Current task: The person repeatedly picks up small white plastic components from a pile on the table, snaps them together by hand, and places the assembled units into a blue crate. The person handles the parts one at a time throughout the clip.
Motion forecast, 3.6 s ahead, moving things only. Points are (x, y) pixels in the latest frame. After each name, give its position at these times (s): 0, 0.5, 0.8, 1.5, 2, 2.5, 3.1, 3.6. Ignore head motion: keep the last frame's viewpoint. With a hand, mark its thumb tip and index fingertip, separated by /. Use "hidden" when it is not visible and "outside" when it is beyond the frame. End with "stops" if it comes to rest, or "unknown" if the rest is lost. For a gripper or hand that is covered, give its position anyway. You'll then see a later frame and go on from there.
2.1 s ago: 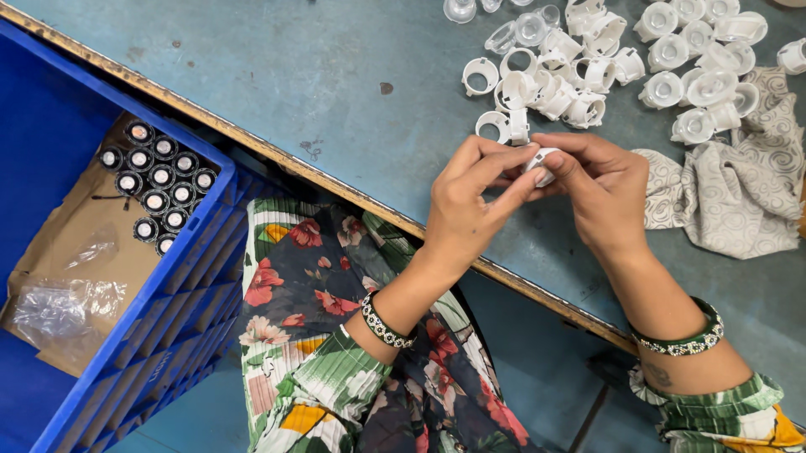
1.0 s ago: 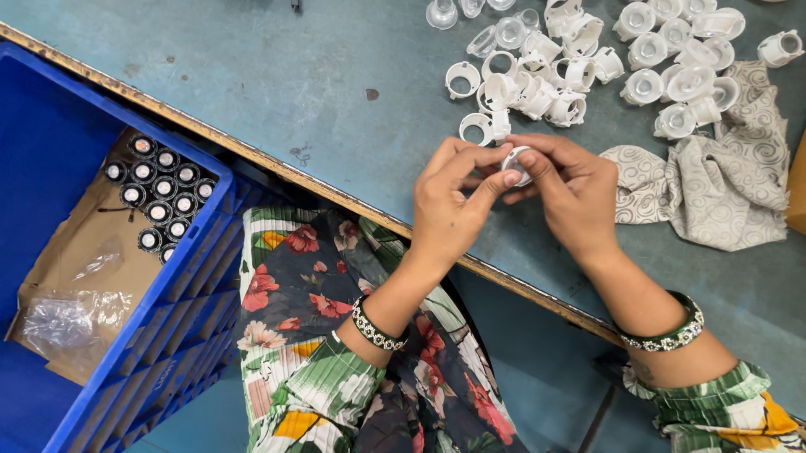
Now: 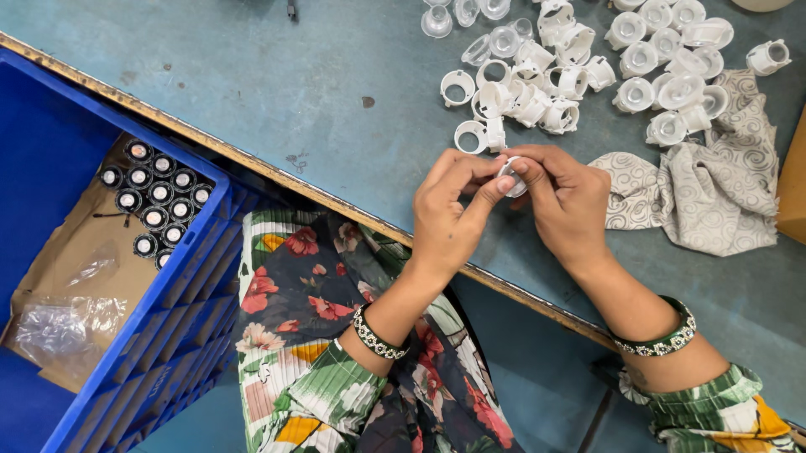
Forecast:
white plastic holder with clear lens: (513, 176) (496, 162) (501, 170) (502, 165) (500, 163) (501, 169) (514, 168) (515, 159)
left hand: (507, 180)/(501, 165) (500, 185)/(494, 142) (495, 187)/(495, 154) (506, 188)/(502, 146) (498, 179)/(498, 149) (488, 171)/(494, 148) (507, 187)/(507, 146) (502, 172)/(511, 136)
right hand: (517, 157)/(508, 149) (501, 193)/(508, 142) (501, 195)/(513, 146) (512, 184)/(512, 144) (503, 182)/(509, 148) (499, 186)/(510, 153) (531, 163)/(517, 144) (541, 154)/(531, 128)

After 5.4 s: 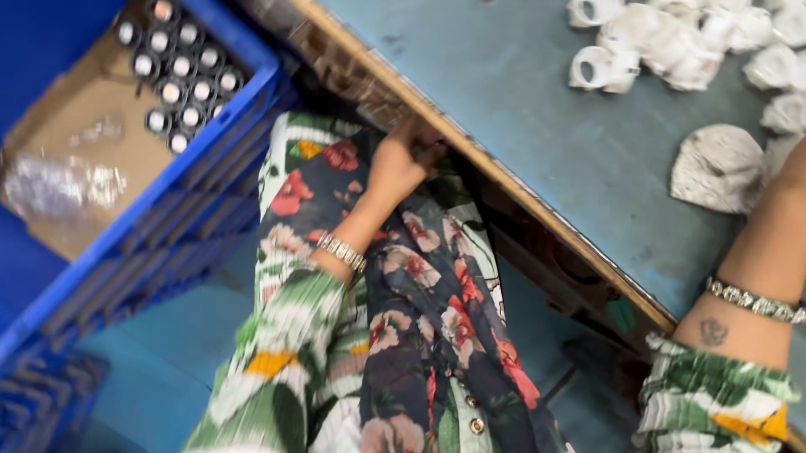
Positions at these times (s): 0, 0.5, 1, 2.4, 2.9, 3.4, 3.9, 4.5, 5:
white plastic ring holder: (710, 66) (710, 66) (710, 66) (710, 66) (761, 81) outside outside (759, 105) (742, 97)
clear plastic lens: hidden hidden hidden hidden outside outside outside (551, 24) (694, 96)
left hand: (440, 149)/(427, 128) (457, 143)/(458, 129) (458, 139)/(457, 124) (407, 155)/(413, 138) (462, 296)/(482, 265) outside outside (547, 58)/outside (690, 131)/(739, 68)

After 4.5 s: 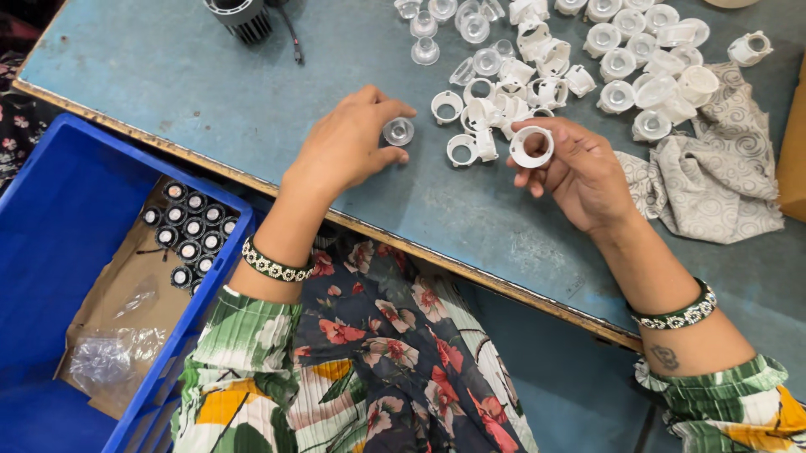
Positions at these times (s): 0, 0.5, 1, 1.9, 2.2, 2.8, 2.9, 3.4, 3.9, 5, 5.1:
white plastic ring holder: (531, 146) (516, 145) (508, 155) (502, 163) (494, 167) (504, 166) (503, 167) (500, 175) (496, 174) (509, 178) (508, 179)
clear plastic lens: (398, 131) (494, 151) (494, 161) (496, 167) (494, 169) (508, 171) (507, 172) (504, 180) (499, 176) (509, 181) (508, 182)
left hand: (401, 154)/(408, 112) (499, 176)/(501, 129) (501, 183)/(494, 140) (497, 186)/(493, 143) (495, 187)/(492, 150) (493, 183)/(485, 146) (493, 184)/(490, 148) (489, 182)/(488, 159) (482, 175)/(486, 153) (502, 195)/(503, 155) (502, 197)/(503, 160)
right hand: (563, 129)/(521, 131) (541, 144)/(517, 125) (520, 171)/(511, 139) (517, 175)/(509, 143) (515, 176)/(505, 147) (516, 169)/(515, 150) (514, 170)/(512, 152) (511, 177)/(509, 161) (513, 170)/(505, 155) (523, 165)/(505, 165) (522, 165)/(504, 167)

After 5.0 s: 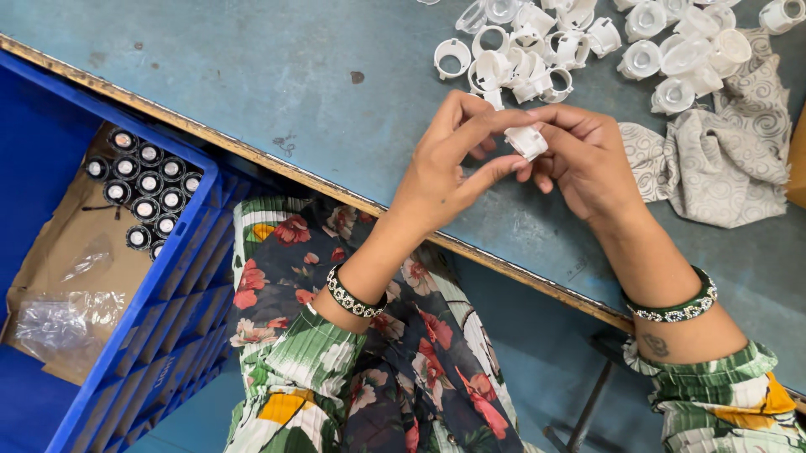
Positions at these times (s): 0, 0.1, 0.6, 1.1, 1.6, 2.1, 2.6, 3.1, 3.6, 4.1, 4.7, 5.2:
white plastic ring holder: (526, 141) (526, 143) (504, 124) (511, 124) (505, 125) (504, 132) (604, 42) hidden hidden hidden hidden hidden
clear plastic lens: (524, 143) (523, 145) (502, 128) (510, 128) (505, 129) (504, 129) (604, 42) hidden hidden hidden hidden hidden
white plastic ring holder: hidden hidden hidden hidden hidden hidden hidden hidden outside outside outside (562, 105)
left hand: (520, 162)/(528, 114) (520, 164)/(527, 120) (512, 151)/(493, 126) (520, 141)/(498, 116) (517, 144)/(492, 119) (507, 152)/(496, 127) (508, 152)/(493, 113) (498, 134)/(490, 124) (496, 139)/(490, 132) (491, 130)/(484, 125) (490, 127)/(482, 125) (475, 108)/(480, 114)
right hand: (539, 125)/(518, 123) (539, 125)/(517, 126) (612, 126)/(594, 135) outside outside (524, 140)/(536, 94) (614, 60)/(634, 37) outside outside outside outside (590, 107)/(574, 83)

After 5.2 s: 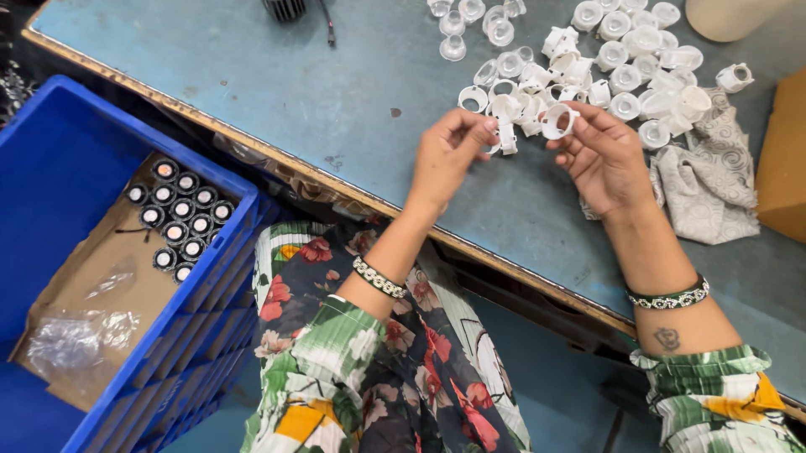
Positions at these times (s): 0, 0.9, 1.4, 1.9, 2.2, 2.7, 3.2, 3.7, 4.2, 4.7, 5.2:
white plastic ring holder: (558, 121) (547, 131) (527, 146) (519, 163) (518, 166) (518, 167) (516, 170) (514, 176) (510, 170) (508, 176) (509, 181)
clear plastic lens: (486, 73) (503, 73) (499, 154) (504, 165) (505, 170) (506, 170) (504, 173) (512, 181) (513, 176) (511, 181) (512, 185)
left hand: (489, 120)/(493, 127) (500, 94)/(501, 52) (501, 175)/(497, 137) (510, 185)/(505, 145) (510, 187)/(507, 146) (510, 188)/(506, 146) (510, 187)/(505, 148) (521, 193)/(509, 154) (506, 183)/(497, 165) (502, 187)/(493, 173) (506, 193)/(499, 177)
right hand: (580, 122)/(566, 106) (570, 130)/(547, 116) (542, 154)/(533, 130) (524, 176)/(518, 149) (523, 180)/(520, 153) (524, 181)/(521, 154) (523, 182)/(520, 159) (522, 177)/(517, 159) (519, 175)/(520, 164) (519, 181)/(518, 168) (519, 179)/(508, 166)

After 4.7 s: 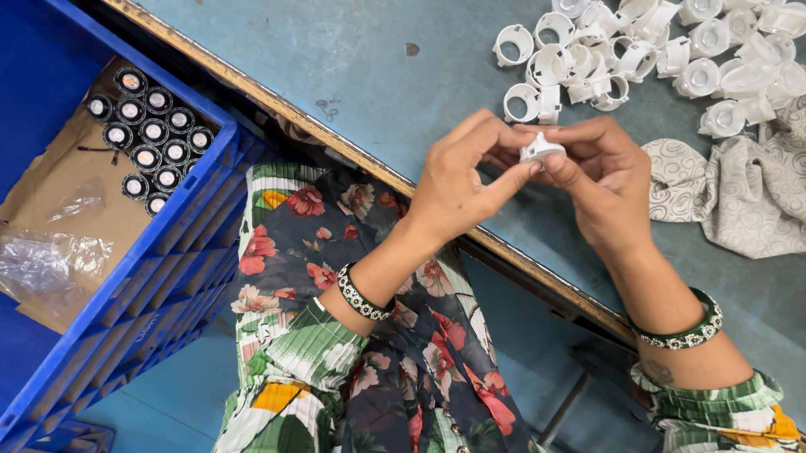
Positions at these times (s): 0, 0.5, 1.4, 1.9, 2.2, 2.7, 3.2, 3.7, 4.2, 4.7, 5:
white plastic ring holder: (542, 150) (540, 154) (538, 138) (548, 139) (545, 152) (542, 159) (534, 145) outside outside (792, 108) (792, 108)
clear plastic lens: (543, 156) (542, 159) (538, 138) (547, 145) (543, 156) (542, 162) (533, 148) outside outside (792, 108) (792, 108)
left hand: (530, 164)/(523, 143) (534, 170)/(529, 150) (529, 134)/(524, 126) (530, 171)/(534, 120) (529, 164)/(532, 130) (529, 170)/(529, 138) (526, 163)/(521, 127) (522, 151)/(524, 126) (518, 154)/(526, 131) (521, 116)/(523, 92) outside
right hand: (553, 157)/(554, 138) (552, 152)/(540, 132) (543, 170)/(561, 115) (555, 156)/(562, 132) (551, 168)/(564, 139) (546, 166)/(569, 150) (551, 148)/(541, 125) outside outside (584, 113)/(609, 61) (607, 93)/(619, 60)

